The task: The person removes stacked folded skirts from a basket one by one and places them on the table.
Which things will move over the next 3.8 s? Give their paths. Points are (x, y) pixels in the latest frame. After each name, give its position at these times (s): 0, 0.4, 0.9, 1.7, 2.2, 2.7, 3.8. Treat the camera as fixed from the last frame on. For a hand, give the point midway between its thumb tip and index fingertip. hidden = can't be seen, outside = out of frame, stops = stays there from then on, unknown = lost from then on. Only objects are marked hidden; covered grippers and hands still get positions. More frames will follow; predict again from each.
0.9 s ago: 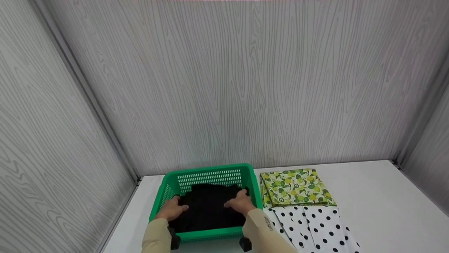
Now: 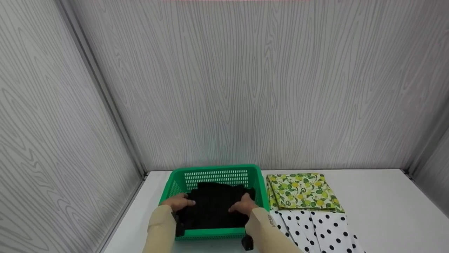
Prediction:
black folded skirt: (215, 207) (215, 207) (215, 207) (215, 207) (215, 209) (215, 207) (225, 187)
left hand: (188, 195) (187, 199) (185, 201) (194, 201) (194, 209) (193, 203) (201, 184)
right hand: (236, 198) (235, 199) (237, 198) (231, 200) (227, 208) (227, 201) (240, 182)

